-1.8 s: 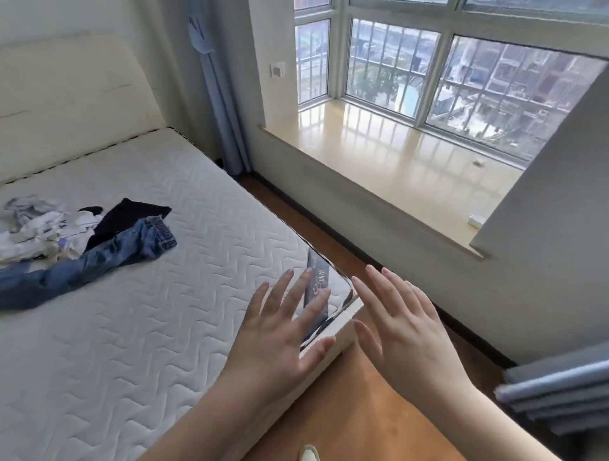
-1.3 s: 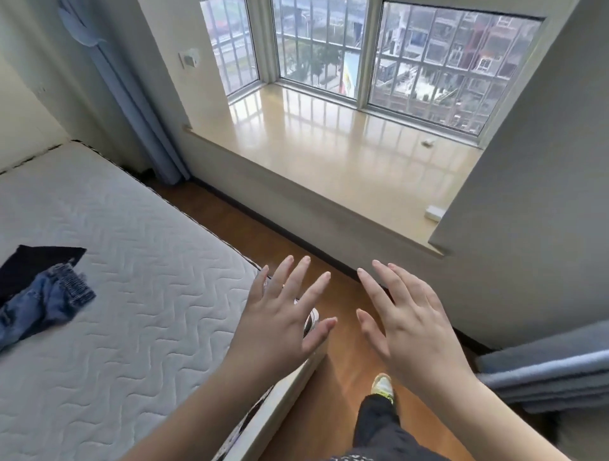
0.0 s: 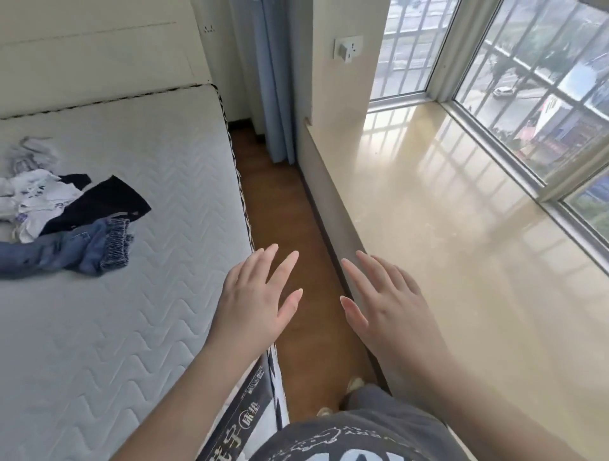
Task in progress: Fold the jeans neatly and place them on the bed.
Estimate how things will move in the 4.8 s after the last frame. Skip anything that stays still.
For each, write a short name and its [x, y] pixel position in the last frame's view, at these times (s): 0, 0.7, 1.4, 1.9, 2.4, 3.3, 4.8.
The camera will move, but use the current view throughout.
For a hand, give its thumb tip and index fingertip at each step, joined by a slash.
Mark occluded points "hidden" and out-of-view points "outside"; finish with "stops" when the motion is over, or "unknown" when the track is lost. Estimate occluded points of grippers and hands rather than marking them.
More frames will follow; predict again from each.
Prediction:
blue jeans: [52, 253] [52, 253] [52, 253] [52, 253] [52, 253] [52, 253] [91, 202]
left hand: [294, 287]/[288, 258] [233, 180]/[216, 174] [132, 194]/[104, 184] [113, 197]/[87, 194] [126, 216]/[104, 213] [127, 255]/[109, 258] [87, 195]/[46, 203]
right hand: [347, 295]/[349, 265] [262, 163]/[252, 139] [140, 150]/[118, 134] [96, 156]/[76, 149] [113, 207]/[97, 203] [129, 231]/[111, 236] [33, 135]/[12, 132]

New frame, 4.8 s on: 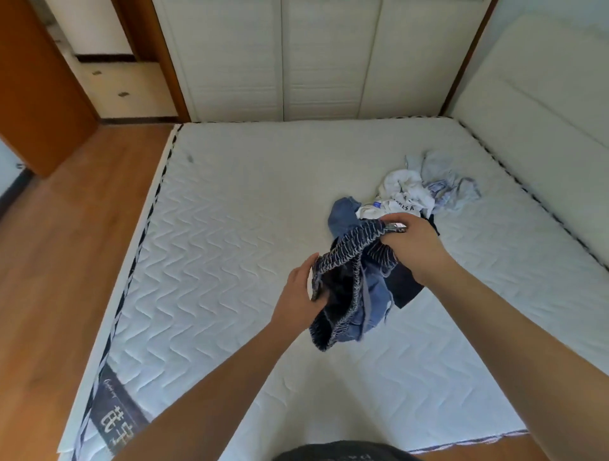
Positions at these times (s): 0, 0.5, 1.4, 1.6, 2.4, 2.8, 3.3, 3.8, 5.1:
blue jeans: [357, 276] [355, 229] [360, 112] [382, 95] [394, 146] [390, 136] [399, 77] [417, 74] [425, 107]
left hand: [329, 291]/[316, 257] [289, 241]/[295, 231] outside outside outside outside unknown
right hand: [382, 235]/[376, 220] [417, 173]/[412, 161] outside outside outside outside outside unknown

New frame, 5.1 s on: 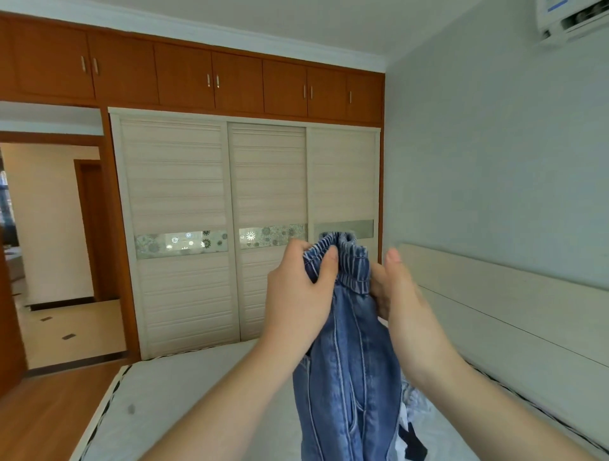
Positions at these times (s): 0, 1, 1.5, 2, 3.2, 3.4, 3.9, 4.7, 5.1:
blue jeans: [347, 361] [330, 379] [339, 407] outside outside outside outside outside outside
left hand: [340, 247]/[325, 262] [288, 291]/[291, 256] [306, 360]/[309, 261] [334, 417]/[346, 351] outside/[413, 421] [468, 450]/[450, 414] outside outside outside
right hand: [382, 249]/[338, 270] [353, 296]/[337, 304] [334, 319]/[333, 306] [349, 390]/[353, 385] outside outside outside outside outside

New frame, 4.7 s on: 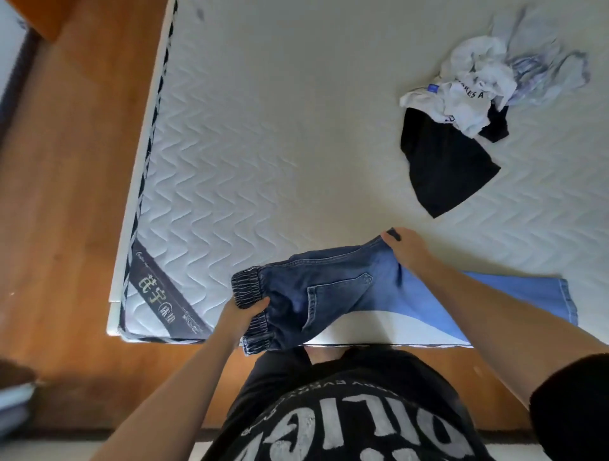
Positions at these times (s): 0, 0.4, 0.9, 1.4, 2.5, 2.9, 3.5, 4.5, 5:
blue jeans: [385, 280] [315, 275] [301, 278] [306, 284] [306, 284] [313, 281] [313, 277] [273, 273] [287, 279]
left hand: [271, 301]/[265, 297] [180, 282]/[177, 280] [157, 266]/[146, 263] [210, 280]/[217, 271] [414, 296]/[420, 285] [438, 290]/[446, 273] [435, 290]/[432, 286] [357, 248]/[354, 258] [288, 269]/[275, 247]
right hand: [383, 235]/[388, 248] [297, 221]/[298, 219] [278, 236]/[272, 229] [305, 270]/[308, 256] [484, 318]/[490, 312] [466, 321]/[480, 322] [469, 306]/[473, 297] [364, 262]/[359, 251] [388, 252]/[377, 243]

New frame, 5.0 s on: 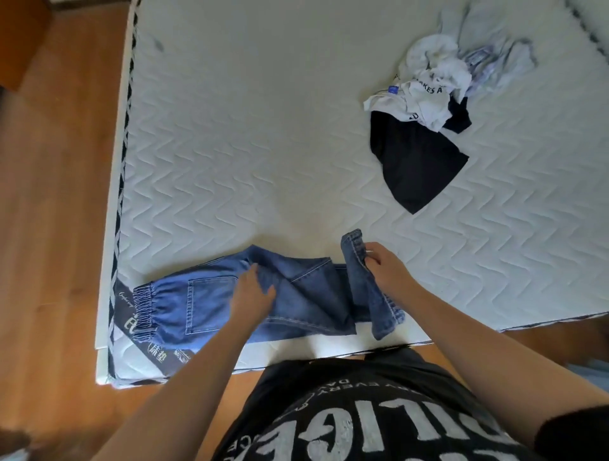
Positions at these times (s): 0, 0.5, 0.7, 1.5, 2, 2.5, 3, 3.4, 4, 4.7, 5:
blue jeans: [276, 297] [319, 302] [347, 301] [367, 292] [395, 283] [417, 281] [416, 280] [397, 281] [355, 279] [341, 277] [341, 268]
left hand: [273, 287]/[257, 267] [413, 265]/[414, 252] [445, 244]/[437, 240] [460, 229]/[457, 229] [510, 223]/[503, 224] [512, 216]/[512, 220] [504, 213]/[505, 208] [448, 235]/[452, 223] [326, 267]/[324, 255] [314, 256]/[307, 249] [309, 248]/[307, 239]
right hand: [368, 256]/[357, 249] [463, 263]/[449, 254] [491, 278]/[499, 267] [524, 315]/[526, 305] [538, 300]/[540, 303] [539, 288]/[534, 287] [530, 290]/[525, 279] [491, 296]/[489, 284] [394, 272]/[389, 262] [372, 240]/[369, 239] [370, 229]/[363, 226]

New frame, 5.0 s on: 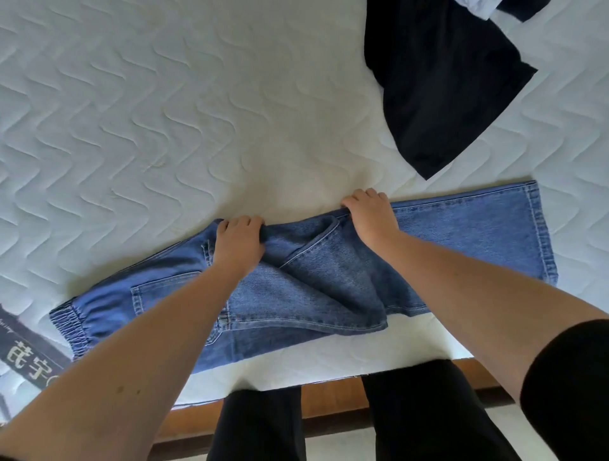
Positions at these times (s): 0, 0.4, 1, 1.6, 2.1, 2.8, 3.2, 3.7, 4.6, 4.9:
blue jeans: [309, 274] [319, 288] [368, 275] [318, 271] [318, 271] [311, 281] [295, 293] [346, 294] [404, 267] [424, 273]
left hand: [261, 241]/[259, 225] [347, 244]/[353, 221] [433, 203]/[435, 199] [412, 224]/[418, 205] [254, 293]/[242, 263] [245, 290]/[248, 296] [316, 273]/[314, 269] [509, 203]/[516, 195] [515, 184]/[504, 178] [551, 184]/[544, 177]
right hand: [357, 209]/[346, 201] [440, 238]/[449, 211] [542, 249]/[557, 254] [498, 265]/[501, 249] [330, 304]/[327, 276] [253, 328]/[259, 288] [353, 329]/[354, 300] [557, 278]/[548, 288] [546, 262]/[562, 266] [589, 270]/[593, 278]

